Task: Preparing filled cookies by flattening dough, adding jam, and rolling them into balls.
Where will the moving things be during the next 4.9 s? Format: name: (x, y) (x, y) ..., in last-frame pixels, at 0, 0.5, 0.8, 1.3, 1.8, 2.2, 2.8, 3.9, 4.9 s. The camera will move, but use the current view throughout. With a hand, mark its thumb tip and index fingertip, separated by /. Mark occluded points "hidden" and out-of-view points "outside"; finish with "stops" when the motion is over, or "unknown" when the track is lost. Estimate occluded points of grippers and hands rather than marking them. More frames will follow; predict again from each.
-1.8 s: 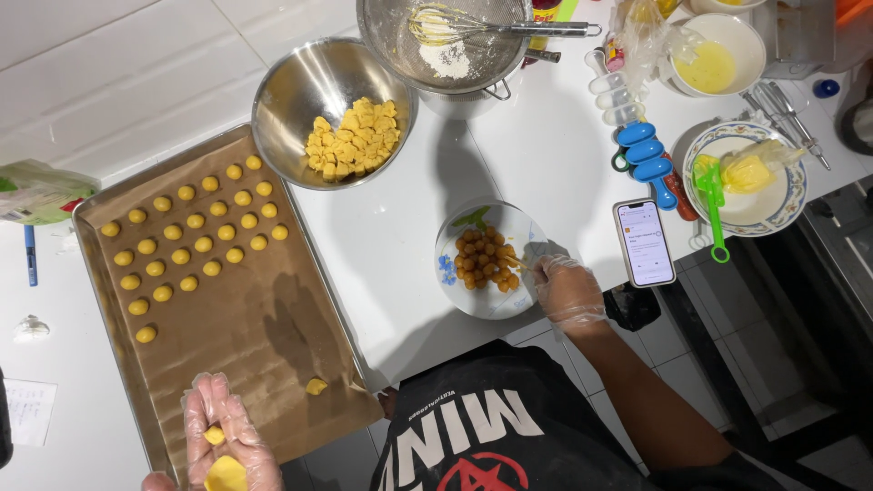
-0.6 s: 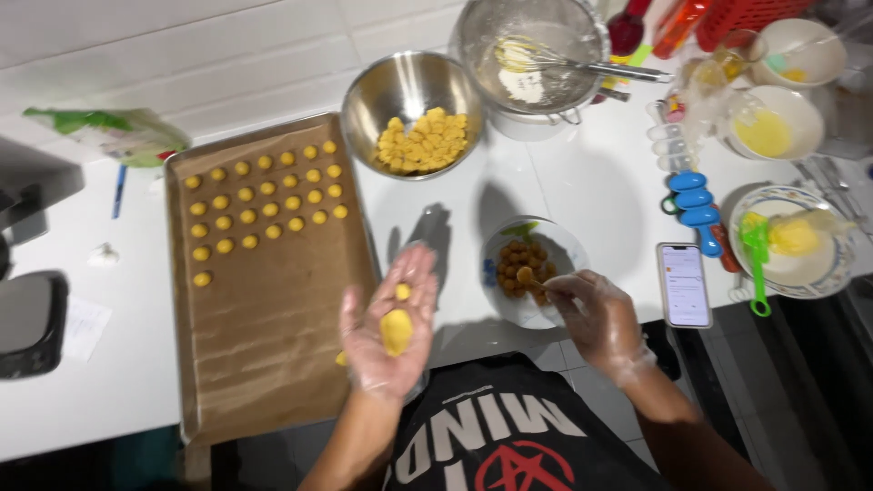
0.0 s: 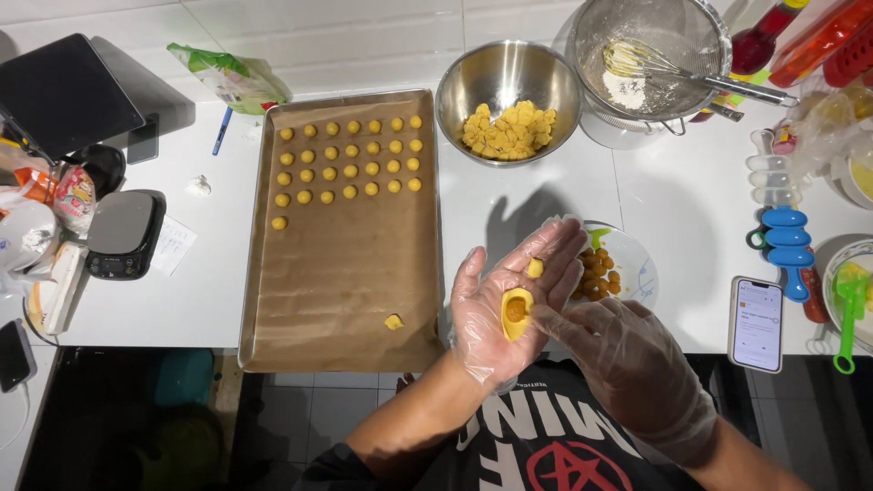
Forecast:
large piece of yellow cookie dough: (516, 314) (510, 317) (508, 322) (513, 331) (502, 323) stops
small piece of yellow dough: (535, 269) (528, 272) (523, 277) (532, 287) (537, 294) (542, 299) (514, 311) (498, 320) (502, 324)
orange-brown jam ball: (516, 310) (514, 313) (509, 319) (514, 328) (503, 320) (502, 322) (500, 318) hidden hidden
wooden toothpick: (529, 315) (526, 319) (626, 285) hidden hidden hidden (616, 288) stops
left hand: (484, 248)/(557, 226) (474, 255)/(548, 228) (471, 260)/(542, 232) (478, 267)/(543, 246) (463, 260)/(516, 233) (465, 265)/(513, 239) (462, 264)/(508, 234) (460, 262)/(509, 225) (465, 260)/(509, 219)
right hand: (568, 332)/(537, 308) (598, 345)/(529, 305) (639, 307)/(625, 274) (561, 286)/(548, 269) (534, 306)/(528, 296) (544, 302)/(534, 283) (527, 311)/(522, 295) (516, 324)/(509, 304) (518, 322)/(518, 287)

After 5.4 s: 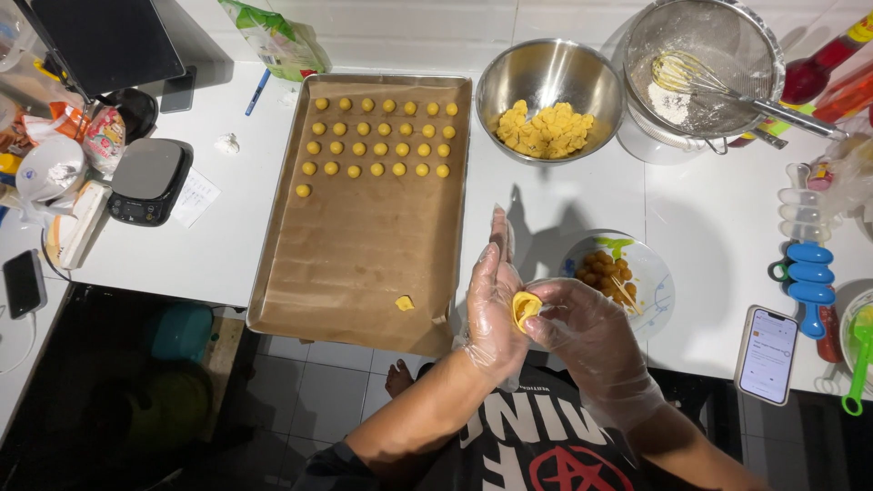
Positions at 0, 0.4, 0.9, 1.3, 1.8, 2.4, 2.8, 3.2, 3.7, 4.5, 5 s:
large piece of yellow cookie dough: (527, 311) (530, 292) (527, 273) (526, 273) (527, 272) (525, 273) (537, 277) (551, 277) stops
left hand: (492, 247)/(499, 210) (461, 232)/(470, 223) (539, 280)/(527, 260) (525, 271)/(513, 251) (526, 268)/(518, 254) (525, 259)/(522, 250) (536, 267)/(533, 251) (551, 283)/(543, 255) (547, 282)/(540, 262) (535, 268)/(540, 257) (539, 270)/(547, 256)
right hand: (530, 326)/(536, 300) (526, 303)/(523, 282) (532, 272)/(527, 259) (533, 269)/(523, 248) (537, 274)/(533, 262) (539, 287)/(538, 259) (529, 298)/(552, 266) (552, 282)/(560, 258) (557, 284)/(556, 252) (574, 279)/(554, 251) (555, 281)/(548, 255)

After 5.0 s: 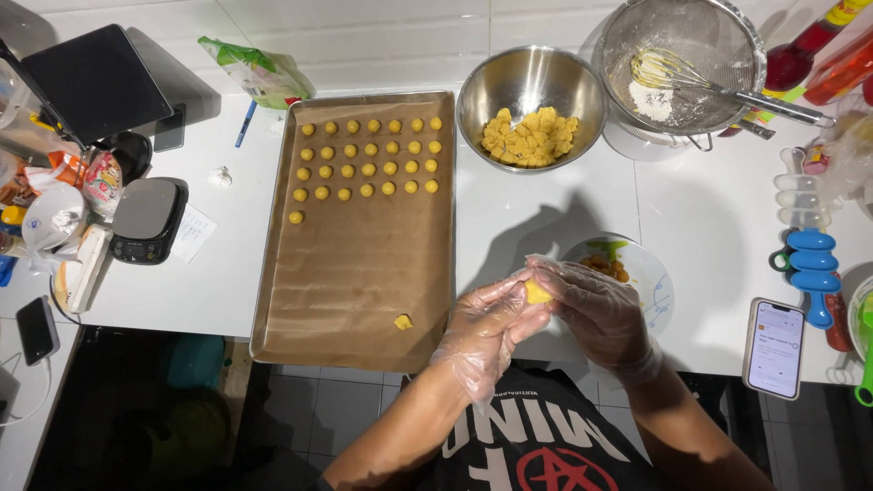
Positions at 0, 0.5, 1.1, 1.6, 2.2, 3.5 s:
large piece of yellow cookie dough: (539, 291) (540, 286) (513, 287) (518, 321) (526, 315) (517, 301)
left hand: (527, 287)/(535, 271) (542, 297)/(525, 278) (502, 286)/(519, 268) (506, 300)/(525, 316) (514, 295)/(532, 313) (506, 290)/(516, 283)
right hand: (541, 300)/(532, 274) (538, 298)/(548, 275) (551, 293)/(553, 264) (532, 314)/(528, 311) (537, 299)/(541, 298) (524, 309)/(526, 293)

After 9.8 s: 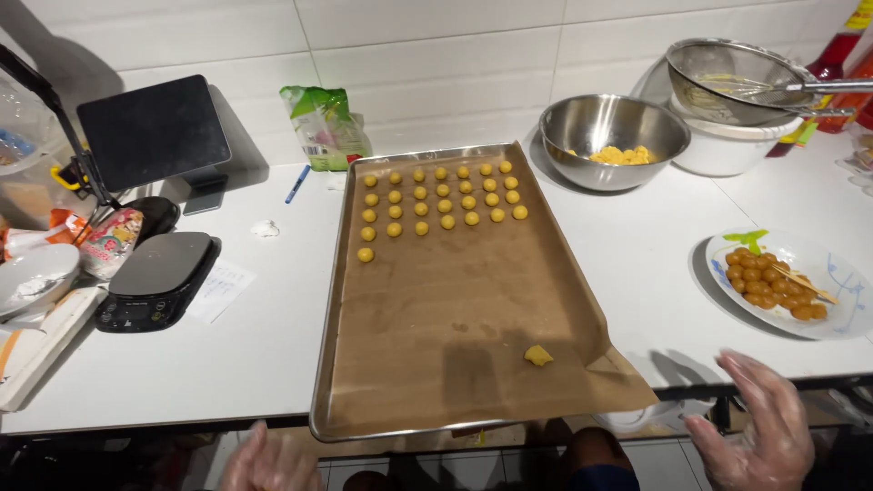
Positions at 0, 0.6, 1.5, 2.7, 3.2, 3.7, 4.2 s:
large piece of yellow cookie dough: hidden (391, 223) hidden hidden hidden (417, 343) (332, 398)
left hand: (261, 422)/(261, 478) (379, 193)/(400, 194) (426, 151)/(458, 147) (382, 205)/(441, 189) (371, 205)/(439, 176) (394, 305)/(431, 292) (304, 352)/(344, 328)
right hand: (693, 408)/(729, 362) (574, 280)/(575, 282) (413, 197)/(393, 144) (394, 252)/(364, 185) (373, 283)/(367, 219) (425, 411)/(400, 307) (451, 425)/(430, 365)

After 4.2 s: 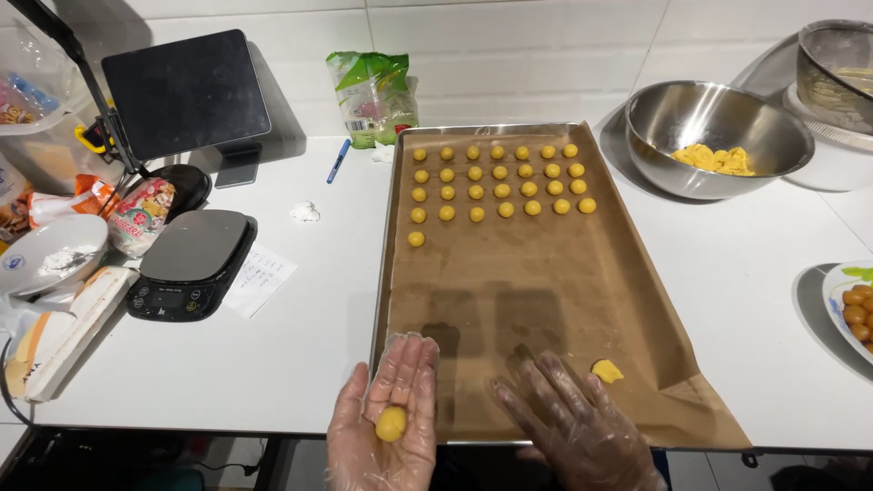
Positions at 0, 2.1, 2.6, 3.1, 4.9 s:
parchment-lined baking tray with dough balls: (521, 262) (465, 313) (492, 255) (480, 212) (480, 210)
right hand: (512, 455)/(499, 393) (504, 416)/(505, 421) (475, 344)/(474, 347) (464, 281)/(457, 290) (541, 206)/(537, 179)

